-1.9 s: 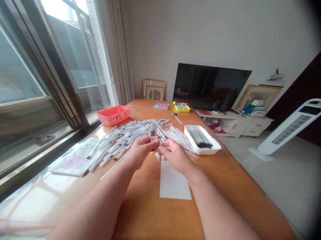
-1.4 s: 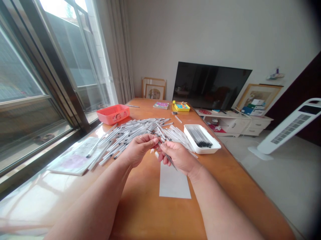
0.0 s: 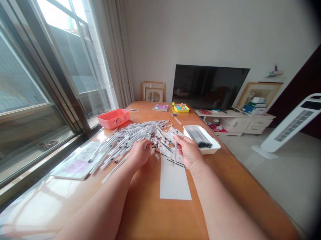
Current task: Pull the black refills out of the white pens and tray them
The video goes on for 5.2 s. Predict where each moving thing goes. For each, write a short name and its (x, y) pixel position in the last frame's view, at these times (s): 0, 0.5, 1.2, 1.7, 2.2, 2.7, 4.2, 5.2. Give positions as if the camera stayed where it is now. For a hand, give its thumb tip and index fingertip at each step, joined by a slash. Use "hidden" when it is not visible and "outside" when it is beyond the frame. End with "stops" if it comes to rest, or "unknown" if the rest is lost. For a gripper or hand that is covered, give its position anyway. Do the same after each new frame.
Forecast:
white pen: (176, 149) (176, 148) (172, 145) (173, 138) (166, 141) (157, 147) (158, 144) (222, 141)
left hand: (150, 147)/(154, 146) (155, 150)/(156, 148) (157, 142)/(156, 141) (154, 142)/(152, 141) (152, 142)/(150, 141) (149, 139)/(150, 138) (146, 137)/(145, 136) (150, 138)/(147, 138)
right hand: (175, 136)/(175, 139) (176, 135)/(176, 138) (177, 134)/(179, 138) (176, 134)/(180, 136) (170, 138)/(174, 139) (159, 151)/(158, 149) (167, 147)/(169, 154) (211, 138)/(211, 139)

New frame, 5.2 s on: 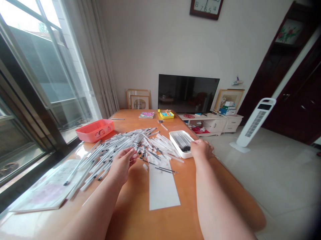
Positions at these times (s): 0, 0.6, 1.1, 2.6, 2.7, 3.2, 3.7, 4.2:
white pen barrel: hidden hidden hidden hidden hidden hidden (156, 151) (146, 155)
left hand: (136, 149)/(134, 149) (135, 149)/(133, 149) (131, 148)/(129, 148) (133, 158)/(135, 160) (133, 158)/(135, 160) (135, 158)/(136, 160) (139, 155)/(139, 157) (139, 150)/(142, 149)
right hand: (194, 143)/(194, 143) (198, 142)/(196, 141) (177, 141)/(176, 141) (165, 154)/(165, 149) (164, 153)/(164, 148) (164, 152)/(164, 154) (158, 154)/(159, 155) (152, 159)/(152, 160)

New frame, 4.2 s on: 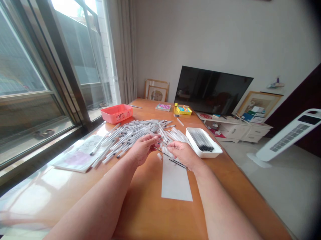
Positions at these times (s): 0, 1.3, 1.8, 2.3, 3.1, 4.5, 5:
white pen barrel: (165, 144) (155, 141) (160, 144) (162, 148) (166, 161) (163, 152) (172, 148)
black pen refill: (180, 163) (174, 160) (173, 150) (176, 156) (181, 140) hidden hidden
left hand: (159, 138)/(161, 137) (157, 137)/(156, 140) (163, 141)/(164, 143) (162, 139)/(163, 141) (173, 159)/(173, 165) (165, 144)/(166, 144) (144, 137)/(144, 137)
right hand: (169, 149)/(168, 150) (181, 166)/(182, 166) (178, 154)/(178, 155) (173, 150)/(175, 153) (185, 136)/(188, 136) (162, 153)/(161, 154) (171, 149)/(171, 153)

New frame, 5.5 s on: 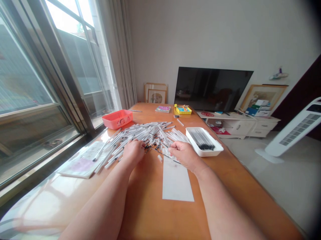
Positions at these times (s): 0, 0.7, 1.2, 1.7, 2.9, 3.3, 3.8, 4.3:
white pen barrel: (171, 149) (170, 149) (164, 150) (163, 150) (163, 148) stops
left hand: (141, 148)/(145, 148) (143, 147)/(144, 150) (150, 140)/(150, 140) (152, 141)/(153, 141) (154, 143)/(154, 143) (153, 140)/(154, 138) (152, 139)/(151, 136) (150, 136)/(148, 142)
right hand: (170, 150)/(172, 153) (170, 150)/(172, 154) (169, 154)/(167, 159) (169, 154)/(170, 160) (169, 153)/(168, 154) (168, 148)/(170, 157) stops

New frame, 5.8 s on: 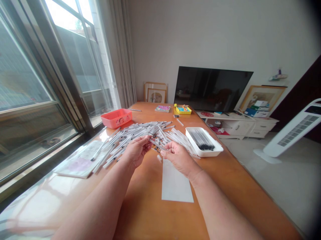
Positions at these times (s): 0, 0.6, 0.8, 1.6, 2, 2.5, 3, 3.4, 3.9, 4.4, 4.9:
black pen refill: hidden hidden hidden hidden (175, 162) (169, 158) hidden hidden hidden hidden hidden
right hand: (162, 151)/(164, 152) (165, 145)/(164, 154) (163, 150)/(166, 154) (165, 147)/(163, 156) (169, 147)/(169, 153) (177, 166)/(174, 165) (169, 155)/(168, 157) (169, 153)/(168, 154) (166, 150)/(166, 151) (167, 150)/(166, 152) (164, 150)/(164, 150)

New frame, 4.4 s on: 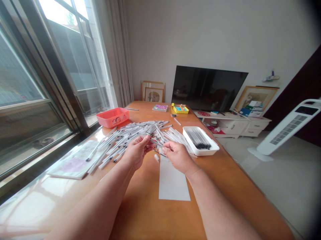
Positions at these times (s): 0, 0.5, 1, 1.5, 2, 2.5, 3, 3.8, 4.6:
white pen barrel: (159, 145) (157, 144) (157, 143) (163, 138) (169, 139) (167, 136) (179, 131) (199, 137) hidden
left hand: (151, 136)/(150, 140) (148, 135)/(147, 139) (148, 134)/(147, 138) (150, 135)/(150, 135) (158, 144)/(157, 146) (158, 143)/(156, 143) (166, 145)/(165, 149) (161, 142)/(160, 147) (159, 141)/(158, 146)
right hand: (164, 149)/(163, 151) (162, 149)/(161, 149) (163, 147)/(163, 149) (171, 143)/(172, 145) (177, 135)/(178, 133) (166, 140)/(167, 137) (175, 136)/(174, 139) (198, 140)/(196, 138) (193, 137)/(195, 147)

